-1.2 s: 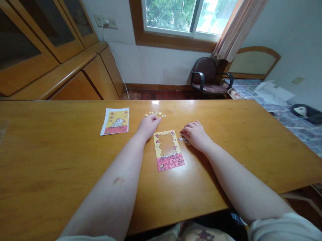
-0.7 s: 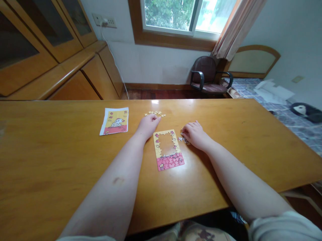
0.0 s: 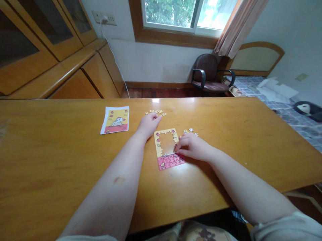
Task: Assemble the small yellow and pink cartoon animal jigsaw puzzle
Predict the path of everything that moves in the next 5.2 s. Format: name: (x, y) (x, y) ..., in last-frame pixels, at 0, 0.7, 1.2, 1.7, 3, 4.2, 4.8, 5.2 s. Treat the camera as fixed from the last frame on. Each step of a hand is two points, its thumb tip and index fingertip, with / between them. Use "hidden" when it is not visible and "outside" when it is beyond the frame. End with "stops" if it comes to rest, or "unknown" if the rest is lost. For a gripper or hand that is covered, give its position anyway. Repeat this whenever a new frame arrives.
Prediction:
right hand: (177, 152)/(176, 154) (173, 151)/(171, 151) (175, 148)/(174, 149) (177, 152)/(174, 151) (179, 155)/(175, 156) (200, 137)/(198, 137) (202, 138)/(198, 136) (201, 137)/(198, 134)

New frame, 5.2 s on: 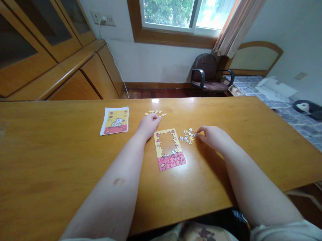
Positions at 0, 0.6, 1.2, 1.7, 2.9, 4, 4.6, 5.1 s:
small white jigsaw piece: (196, 135) (195, 136) (185, 145) (173, 150) (172, 153) (169, 153) stops
left hand: (161, 118)/(157, 123) (161, 118)/(157, 123) (161, 118)/(157, 123) (165, 126)/(163, 126) (167, 132)/(168, 131) stops
right hand: (202, 137)/(198, 134) (198, 137)/(199, 136) (188, 146)/(186, 147) (177, 151)/(173, 149) (176, 158)/(176, 158) (171, 154)/(170, 152) (174, 156)/(169, 156) (174, 156)/(170, 155)

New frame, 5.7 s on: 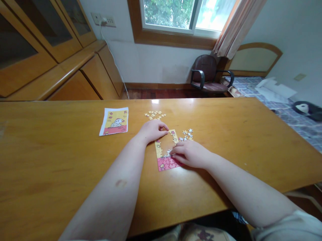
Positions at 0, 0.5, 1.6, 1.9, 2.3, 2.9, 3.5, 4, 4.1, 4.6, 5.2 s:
yellow and white jigsaw piece: hidden (187, 141) (187, 142) (188, 143) (187, 146) (187, 147) (187, 149) (185, 153) (182, 152) (169, 156) (167, 155)
right hand: (174, 157)/(171, 157) (187, 136)/(184, 136) (190, 145)/(189, 146) (191, 144)/(190, 145) (192, 144)/(185, 144) (192, 147)/(188, 148) (191, 150)/(190, 150) (189, 152)/(187, 154) (185, 151)/(183, 153) (171, 159)/(169, 158) (174, 167)/(172, 161)

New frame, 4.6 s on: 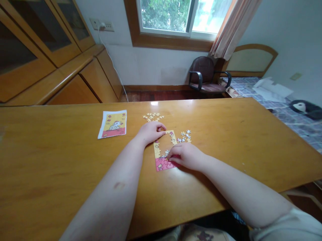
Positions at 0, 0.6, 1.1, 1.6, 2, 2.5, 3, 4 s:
right hand: (170, 160)/(168, 160) (172, 168)/(170, 163) (169, 169)/(165, 158) (166, 171)/(162, 157) (167, 170)/(164, 156) (168, 174)/(163, 164) (169, 170)/(166, 158) (199, 130)/(196, 130)

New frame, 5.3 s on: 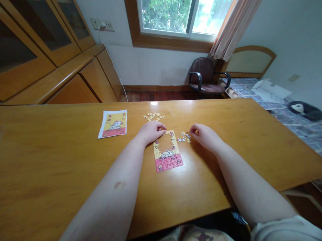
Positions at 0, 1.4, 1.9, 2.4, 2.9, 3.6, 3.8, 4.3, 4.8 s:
white patterned jigsaw piece: (190, 133) (175, 153) (172, 148) stops
right hand: (191, 133)/(191, 134) (177, 155)/(178, 153) (174, 150)/(173, 150) (177, 152)/(174, 153) (177, 152)/(173, 152) (177, 151)/(172, 150) (177, 153)/(170, 150) (187, 133)/(185, 133) (184, 135)/(185, 134)

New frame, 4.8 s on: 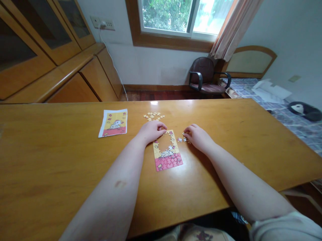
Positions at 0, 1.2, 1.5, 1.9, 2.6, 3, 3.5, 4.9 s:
mostly yellow jigsaw piece: (184, 133) (168, 155) (164, 151) (161, 149) (160, 150) (160, 150) (160, 149) (166, 146)
right hand: (184, 134)/(185, 134) (171, 166)/(171, 163) (170, 167)/(166, 157) (167, 170)/(162, 155) (166, 167)/(163, 154) (166, 167)/(162, 153) (166, 167)/(163, 154) (171, 155)/(168, 144)

